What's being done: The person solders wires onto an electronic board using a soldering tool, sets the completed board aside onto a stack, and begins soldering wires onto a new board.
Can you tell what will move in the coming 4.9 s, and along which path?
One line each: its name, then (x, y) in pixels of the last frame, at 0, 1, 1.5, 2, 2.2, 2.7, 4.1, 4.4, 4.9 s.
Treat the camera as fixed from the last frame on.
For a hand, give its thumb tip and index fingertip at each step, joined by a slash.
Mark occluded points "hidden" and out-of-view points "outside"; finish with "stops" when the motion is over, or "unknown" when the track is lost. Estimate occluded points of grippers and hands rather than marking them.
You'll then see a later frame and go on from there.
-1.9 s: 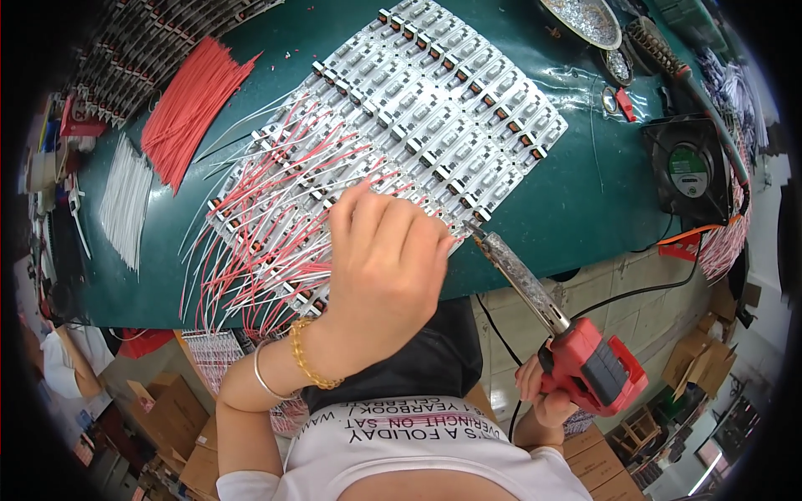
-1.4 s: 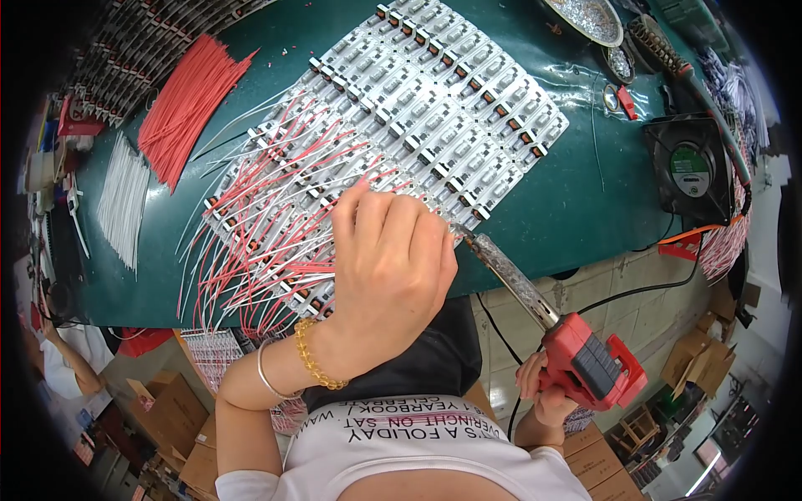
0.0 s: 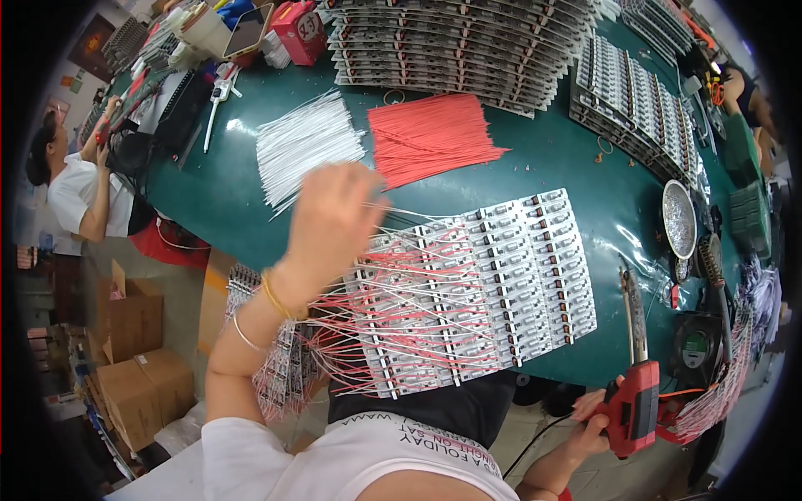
red soldering gun: (639, 387) (642, 367) (630, 286) (624, 287) (623, 289) (633, 297) (632, 319) (635, 328) (626, 323)
small bunch of white wires: hidden (342, 169) (491, 214) (492, 215) (491, 215) (496, 214) (503, 214) stops
left hand: (376, 209)/(373, 186) (398, 188)/(395, 187) (533, 210)/(521, 206) (532, 212)/(521, 211) (533, 212)/(520, 210) (537, 210)/(530, 204) (548, 224)/(538, 220) (548, 230)/(540, 227) (550, 230)/(541, 227)
right hand: (605, 425)/(624, 382) (612, 391)/(608, 386) (624, 335)/(614, 311) (619, 332)/(603, 319) (616, 334)/(605, 320) (619, 345)/(614, 315) (607, 369)/(614, 335) (617, 378)/(617, 344) (612, 365)/(606, 352)

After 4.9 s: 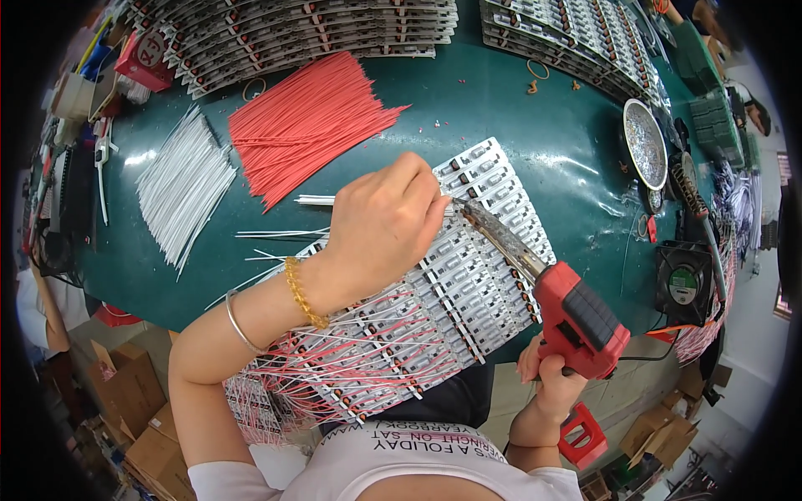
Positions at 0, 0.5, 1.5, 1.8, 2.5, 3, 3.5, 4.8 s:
red soldering gun: (561, 292) (561, 292) (585, 312) (574, 303) (563, 304) (573, 313) (577, 316) (576, 329)
small bunch of white wires: (372, 204) (373, 204) (381, 219) (380, 218) (381, 218) (380, 219) (384, 228) (392, 236)
left hand: (439, 200)/(425, 202) (439, 200)/(426, 202) (444, 217)/(435, 213) (445, 216)/(436, 217) (444, 216)/(437, 214) (445, 218)/(438, 214) (453, 227)/(443, 229) (457, 243)/(452, 239)
right hand: (549, 353)/(543, 323) (548, 359)/(543, 309) (573, 384)/(561, 318) (568, 369)/(553, 321) (541, 365)/(543, 331) (557, 383)/(556, 318) (568, 381)/(555, 330) (565, 395)/(557, 343)

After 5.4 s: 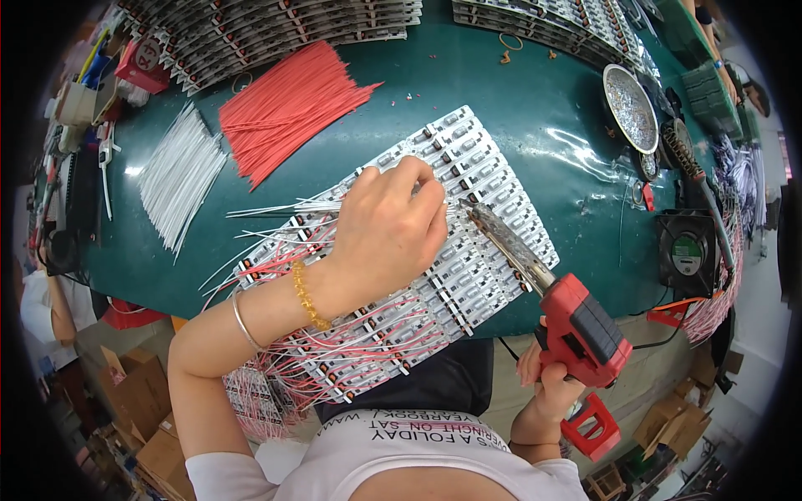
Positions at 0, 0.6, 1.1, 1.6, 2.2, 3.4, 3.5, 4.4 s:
red soldering gun: (569, 304) (583, 318) (584, 319) (570, 312) (567, 318) (562, 315) (562, 316) (595, 329)
small bunch of white wires: (371, 208) (373, 210) (368, 235) (369, 235) hidden (370, 240) (370, 240) (376, 246)
left hand: (436, 209)/(431, 207) (429, 210)/(424, 205) (444, 230)/(436, 233) (445, 229)/(438, 229) unknown
right hand: (549, 374)/(551, 316) (564, 387)/(558, 321) (567, 389)/(560, 325) (560, 380)/(551, 332) (549, 382)/(550, 331) (531, 380)/(549, 324) (533, 380)/(549, 325) (569, 394)/(570, 335)

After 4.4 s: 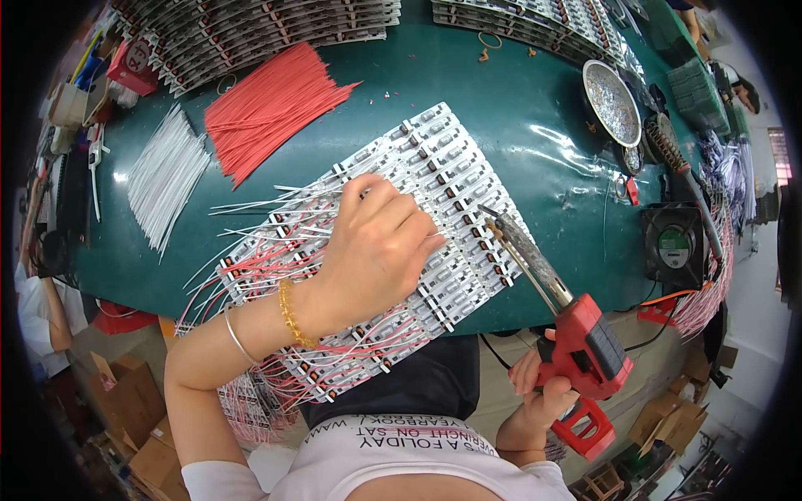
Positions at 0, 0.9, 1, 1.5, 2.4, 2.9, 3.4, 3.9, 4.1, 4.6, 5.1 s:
red soldering gun: (580, 323) (561, 327) (558, 327) (548, 329) (571, 340) (572, 345) (556, 348) (558, 351) (563, 354) (555, 360) (553, 363)
small bunch of white wires: (356, 242) (373, 251) (375, 252) (373, 250) (372, 255) (369, 256) (371, 259) (374, 262) (372, 263) (386, 267) (382, 269)

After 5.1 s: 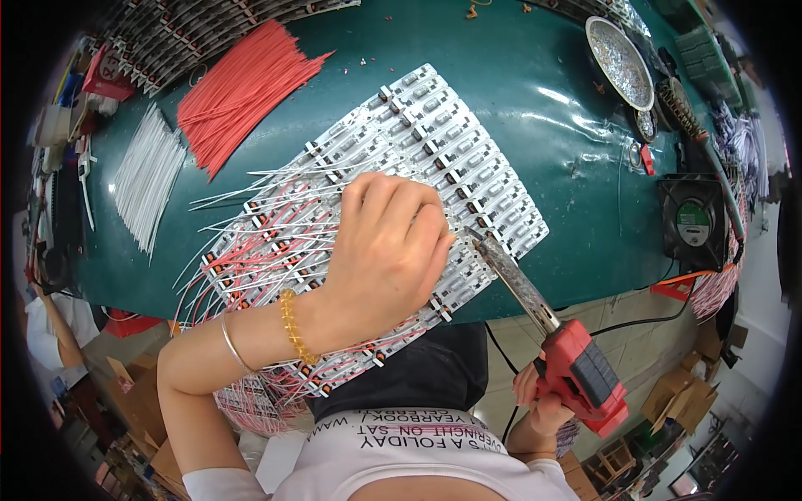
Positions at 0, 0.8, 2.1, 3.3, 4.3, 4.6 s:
red soldering gun: (568, 348) (572, 342) (691, 157) (579, 363) (569, 363) (567, 367)
small bunch of white wires: hidden hidden (142, 167) (385, 266) hidden hidden
left hand: (437, 238)/(435, 236) (440, 235)/(436, 233) (158, 167)/(153, 171) (440, 252)/(432, 261) unknown
right hand: (542, 410)/(545, 356) (543, 407)/(536, 353) (676, 180)/(667, 205) (569, 427)/(549, 360) (552, 425)/(540, 356) (548, 426)/(538, 360)

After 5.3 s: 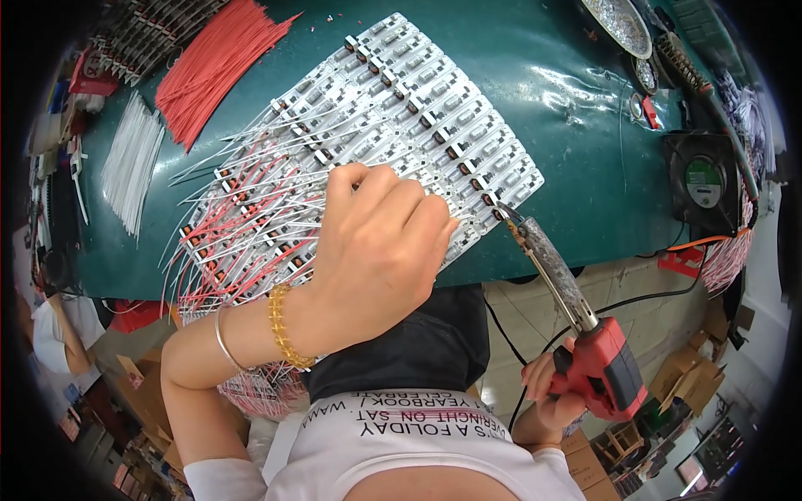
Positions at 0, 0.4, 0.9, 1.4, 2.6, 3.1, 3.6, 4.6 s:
red soldering gun: (600, 347) (585, 341) (579, 345) (585, 345) (703, 130) (671, 310) (586, 346) (601, 335)
small bunch of white wires: (375, 232) (381, 234) (383, 234) (385, 235) (380, 235) (388, 242) (377, 247) (353, 260)
left hand: (439, 225)/(434, 229) (434, 230)/(432, 238) (432, 231)/(431, 241) (433, 229)/(430, 241) (432, 237)/(423, 245) (450, 240)/(441, 241) unknown
right hand: (580, 414)/(562, 323) (569, 409)/(552, 331) (551, 407)/(540, 355) (560, 412)/(551, 334) (696, 184)/(669, 195) (647, 384)/(638, 285) (573, 411)/(551, 363) (576, 403)/(568, 316)

